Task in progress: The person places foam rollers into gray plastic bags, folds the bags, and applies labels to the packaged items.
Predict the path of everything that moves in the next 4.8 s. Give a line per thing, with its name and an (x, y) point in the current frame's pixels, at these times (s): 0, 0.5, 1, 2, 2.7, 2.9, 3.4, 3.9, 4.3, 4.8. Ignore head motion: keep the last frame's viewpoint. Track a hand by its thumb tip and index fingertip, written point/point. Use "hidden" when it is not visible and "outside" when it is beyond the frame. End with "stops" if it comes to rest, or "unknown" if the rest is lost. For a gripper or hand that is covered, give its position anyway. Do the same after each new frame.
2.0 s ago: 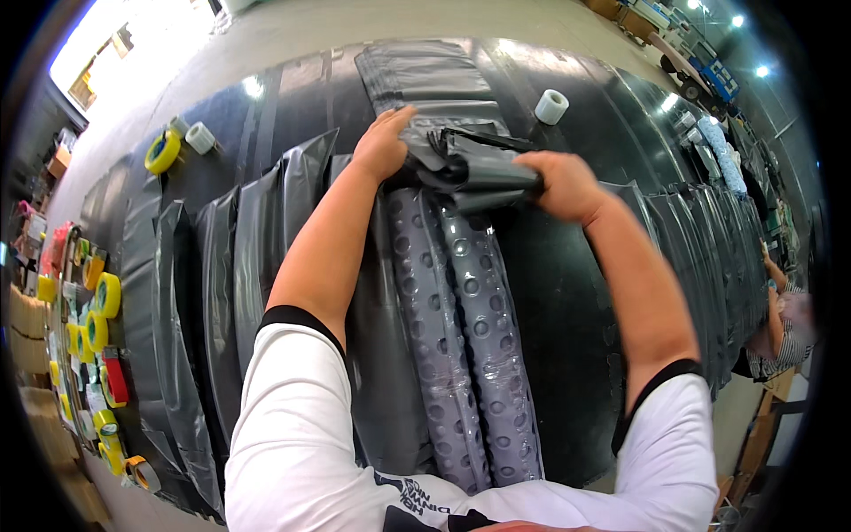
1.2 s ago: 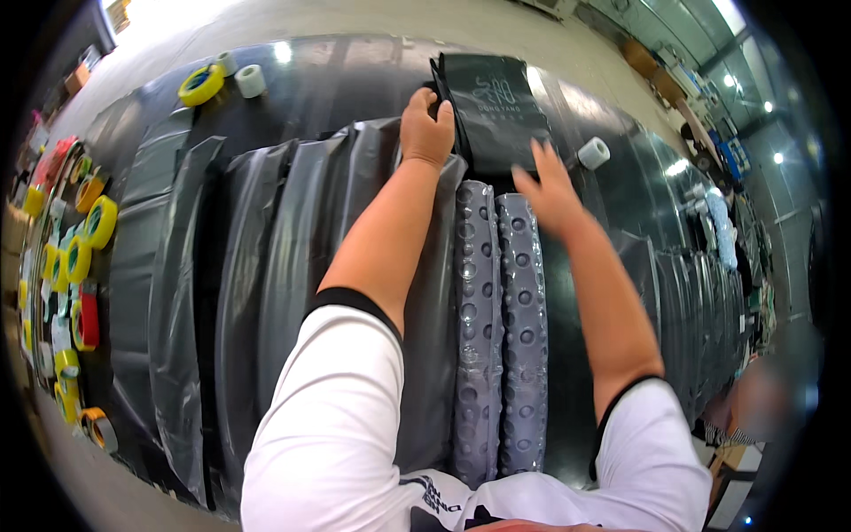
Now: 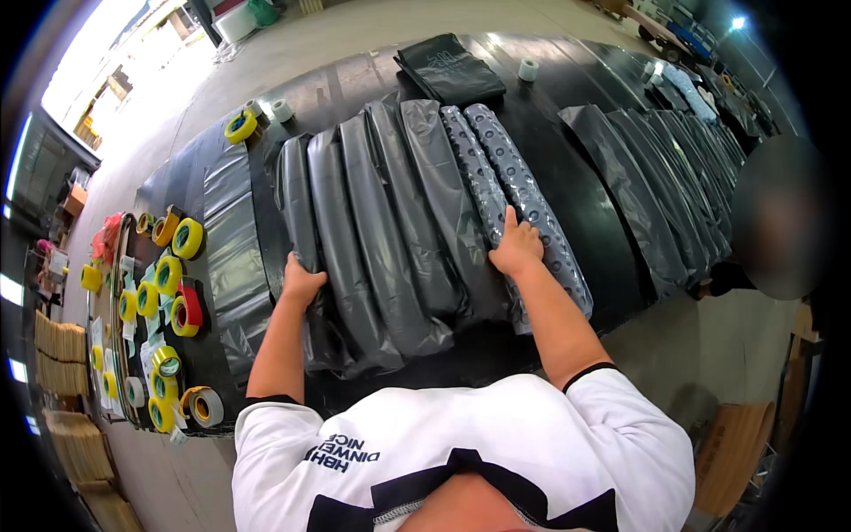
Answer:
gray dimpled foam roller: (489, 199) (574, 213) (610, 222) (313, 350) (321, 379) (319, 386) (307, 371) (308, 336) hidden hidden
gray dimpled foam roller: (532, 202) (601, 214) (602, 211) (605, 204) stops
gray plastic mailing bag: (235, 253) (235, 253) (237, 249) (253, 251) (262, 240) (247, 245) (261, 265) (258, 238) (283, 271) (267, 282)
roller packed in gray bag: (300, 239) (380, 241) (407, 246) stops
roller packed in gray bag: (343, 246) (428, 245) (457, 235) stops
roller packed in gray bag: (383, 237) (470, 236) (496, 222) stops
roller packed in gray bag: (416, 219) (498, 210) (519, 212) stops
roller packed in gray bag: (449, 206) (531, 207) (552, 205) stops
left hand: (323, 275)/(300, 250) (414, 274)/(377, 252) (269, 282)/(248, 252) (257, 352)/(259, 339) (254, 320)/(259, 316) (242, 330)/(241, 323) (290, 368)/(283, 355) (264, 331)/(264, 323) (303, 403)/(302, 395) (278, 416)/(281, 398)
right hand: (494, 254)/(515, 209) (575, 262)/(590, 222) (628, 287)/(632, 243) (342, 427)/(343, 402) (365, 445)/(374, 421) (356, 438)/(367, 422) (321, 432)/(316, 407) (273, 308)/(290, 277) (357, 394)/(357, 385) (330, 396)/(332, 386)

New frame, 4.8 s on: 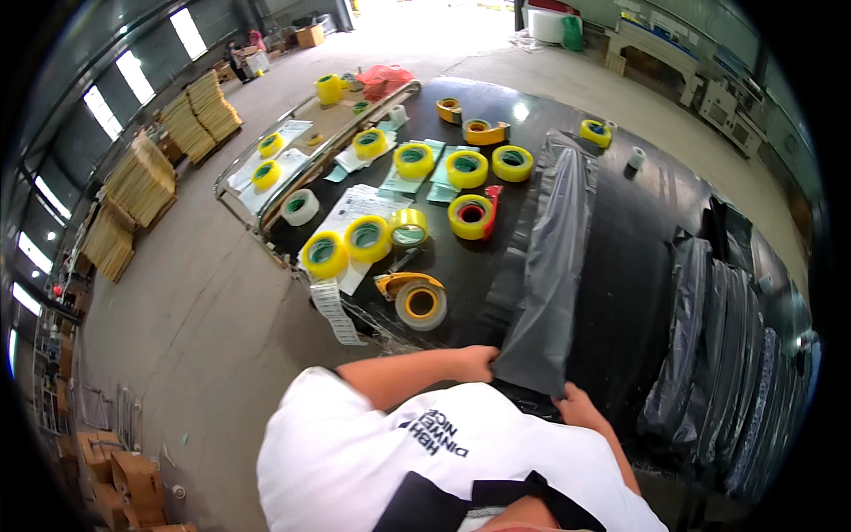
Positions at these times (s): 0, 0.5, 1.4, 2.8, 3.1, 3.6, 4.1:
gray plastic mailing bag: (553, 266) (545, 270) (538, 309) (550, 255) (557, 236) (558, 224) (620, 238)
left hand: (488, 378)/(498, 365) (497, 353)/(494, 364) (472, 407)/(474, 405) (491, 339)/(502, 330) (498, 294)/(494, 314) (527, 286)/(524, 275) (595, 297)/(596, 306)
right hand: (552, 399)/(554, 392) (554, 373)/(567, 358) (474, 399)/(475, 392) (559, 361)/(551, 339) (574, 319)/(565, 315) (548, 290)/(563, 285) (598, 309)/(616, 313)

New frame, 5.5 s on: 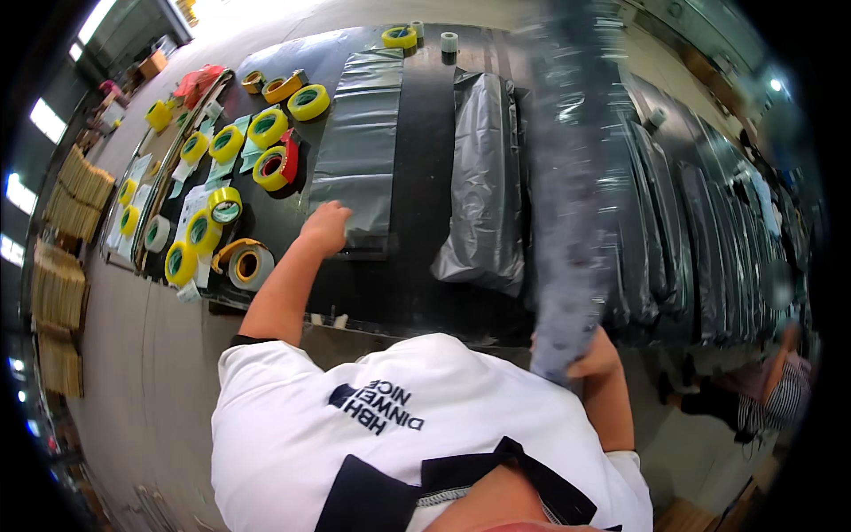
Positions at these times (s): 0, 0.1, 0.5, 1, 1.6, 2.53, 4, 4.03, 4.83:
gray dimpled foam roller: (574, 186) (435, 217) (376, 282) (359, 297) (397, 287) (371, 321) hidden hidden hidden
gray plastic mailing bag: (359, 149) (351, 161) (346, 145) (330, 146) (358, 172) (358, 192) (353, 228) (352, 229) (346, 220)
left hand: (337, 234)/(348, 218) (322, 240)/(336, 226) (341, 233)/(345, 228) (341, 208)/(342, 202) (388, 303)/(389, 289) (347, 306)/(348, 302) (338, 346)/(343, 346) (338, 347)/(342, 346) (322, 312)/(334, 290)
right hand: (569, 379)/(546, 317) (498, 376)/(486, 314) (400, 397)/(431, 357) (390, 399)/(419, 371) (393, 317)/(418, 292) (404, 303)/(406, 298) (349, 333)/(345, 326) (344, 334)/(340, 327) (448, 409)/(455, 408)

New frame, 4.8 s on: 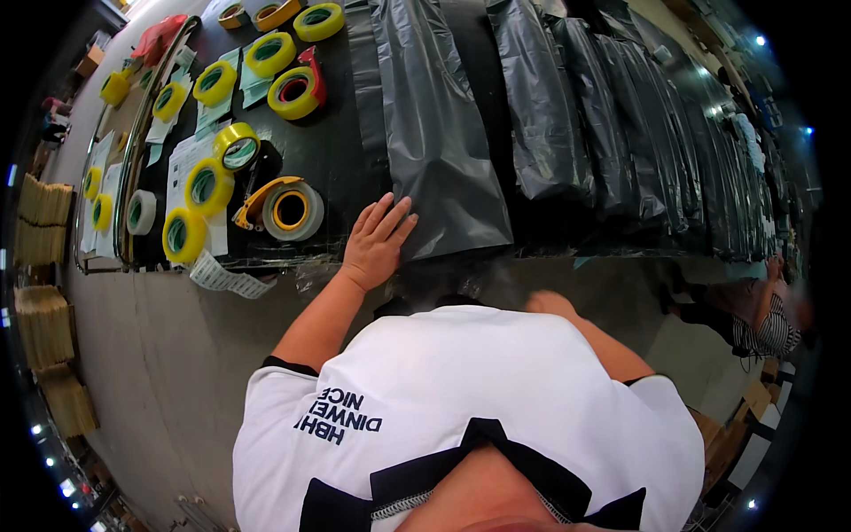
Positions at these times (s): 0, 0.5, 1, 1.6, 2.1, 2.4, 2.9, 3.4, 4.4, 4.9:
gray plastic mailing bag: (436, 133) (435, 111) (421, 67) (415, 43) (481, 53) (493, 75) (485, 82) stops
roller packed in gray bag: (668, 138) (668, 138) (668, 138) (668, 138) (668, 138) (668, 138) (668, 138) (650, 133) (667, 154) (667, 154)
roller packed in gray bag: (687, 144) (687, 144) (687, 144) (687, 144) (687, 144) (687, 144) (687, 144) (687, 144) (702, 167) (693, 168)
roller packed in gray bag: (702, 152) (702, 152) (702, 152) (702, 152) (702, 152) (702, 152) (676, 147) (709, 179) stops
left hand: (392, 245)/(412, 216) (399, 232)/(428, 213) (382, 151)/(382, 173) (417, 129)/(404, 112) (469, 131)/(455, 117) (499, 113)/(480, 71) (662, 164)/(653, 129) (645, 155)/(642, 133) (659, 151)/(654, 128) (614, 183)/(603, 141)
right hand: (528, 328)/(532, 326) (513, 221)/(485, 213) (475, 142)/(476, 155) (420, 128)/(445, 116) (470, 144)/(500, 121) (673, 180)/(681, 175) (679, 206)/(683, 200) (694, 199)/(705, 187) (679, 218)/(694, 196) (650, 207)/(658, 177)

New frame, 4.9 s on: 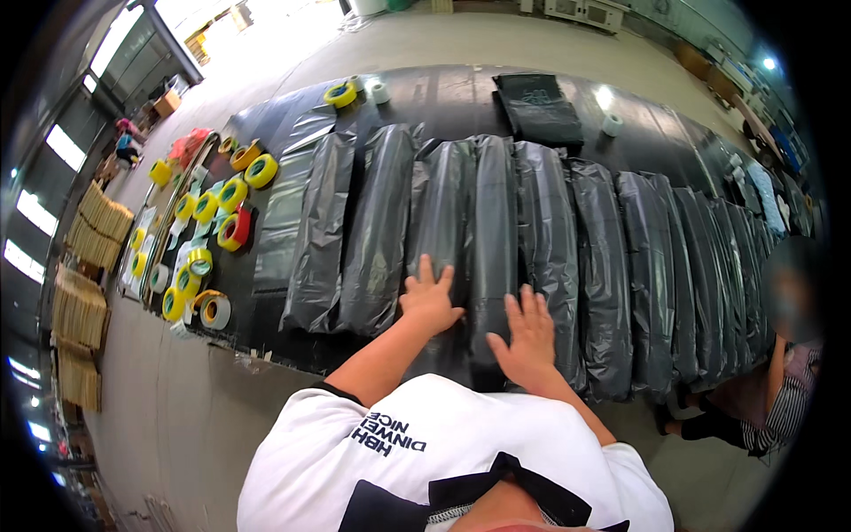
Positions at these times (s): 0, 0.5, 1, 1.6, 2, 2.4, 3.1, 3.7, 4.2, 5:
gray plastic mailing bag: (376, 229) (376, 229) (378, 267) (378, 261) (378, 261) (378, 261) hidden hidden hidden hidden
gray plastic mailing bag: (319, 233) (319, 233) (319, 233) (333, 267) (344, 259) stops
roller packed in gray bag: (441, 239) (436, 264) (427, 270) (427, 270) (427, 270) hidden hidden hidden hidden hidden
strip of barcode labels: (179, 334) (179, 334) (179, 334) (179, 334) (179, 334) (197, 335) (172, 338) (149, 283) (167, 287) (162, 286)
teal and white pen: hidden hidden hidden hidden hidden hidden hidden (196, 263) (197, 268) (176, 269)
left hand: (453, 312)/(443, 267) (447, 320)/(427, 276) (385, 337)/(377, 295) (353, 358)/(343, 320) (216, 345)/(215, 332) (188, 330)/(191, 334) (172, 352)/(174, 351) (148, 284)/(150, 282) (165, 285)/(167, 275) (161, 285)/(164, 278)
right hand: (499, 338)/(516, 299) (495, 337)/(505, 302) (466, 356)/(477, 323) (423, 359)/(433, 317) (291, 329)/(285, 299) (180, 328)/(172, 318) (184, 319)/(185, 316) (181, 320)/(186, 295) (204, 271)/(206, 269) (184, 275)/(182, 266)

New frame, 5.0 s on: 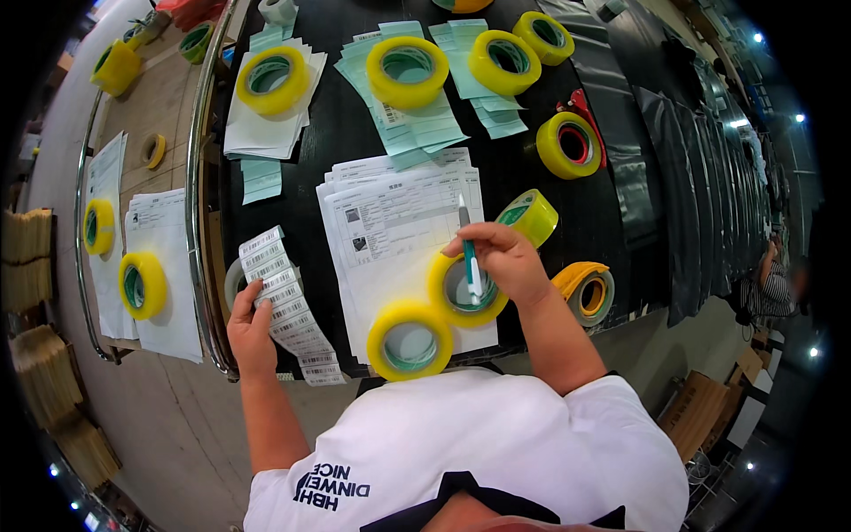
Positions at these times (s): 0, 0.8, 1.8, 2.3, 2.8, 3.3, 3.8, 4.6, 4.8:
strip of barcode labels: (286, 306) (288, 306) (293, 307) (296, 309) (298, 306) (298, 307) (293, 315) (292, 316) (287, 323)
teal and white pen: (469, 253) (477, 227) (469, 236) (471, 237) (484, 222) (499, 214) (511, 201) (509, 215) (512, 232)
shiny yellow-green tape roll: (528, 219) (528, 219) (528, 219) (528, 219) (528, 219) (535, 172) (518, 138) (518, 138) (539, 175)
left hand: (266, 303)/(260, 280) (265, 304)/(265, 290) (278, 321)/(270, 286) (279, 328)/(278, 307) (283, 325)/(279, 305) (281, 324)/(277, 301) (276, 323)/(273, 301) (272, 321)/(268, 299) (260, 317)/(253, 289)
right hand: (476, 256)/(461, 235) (458, 231)/(457, 202) (454, 239)/(448, 217) (457, 240)/(450, 218) (473, 227)/(464, 208) (472, 214)/(472, 204) (479, 203)/(479, 196) (493, 205)/(485, 188) (520, 216)/(506, 185)

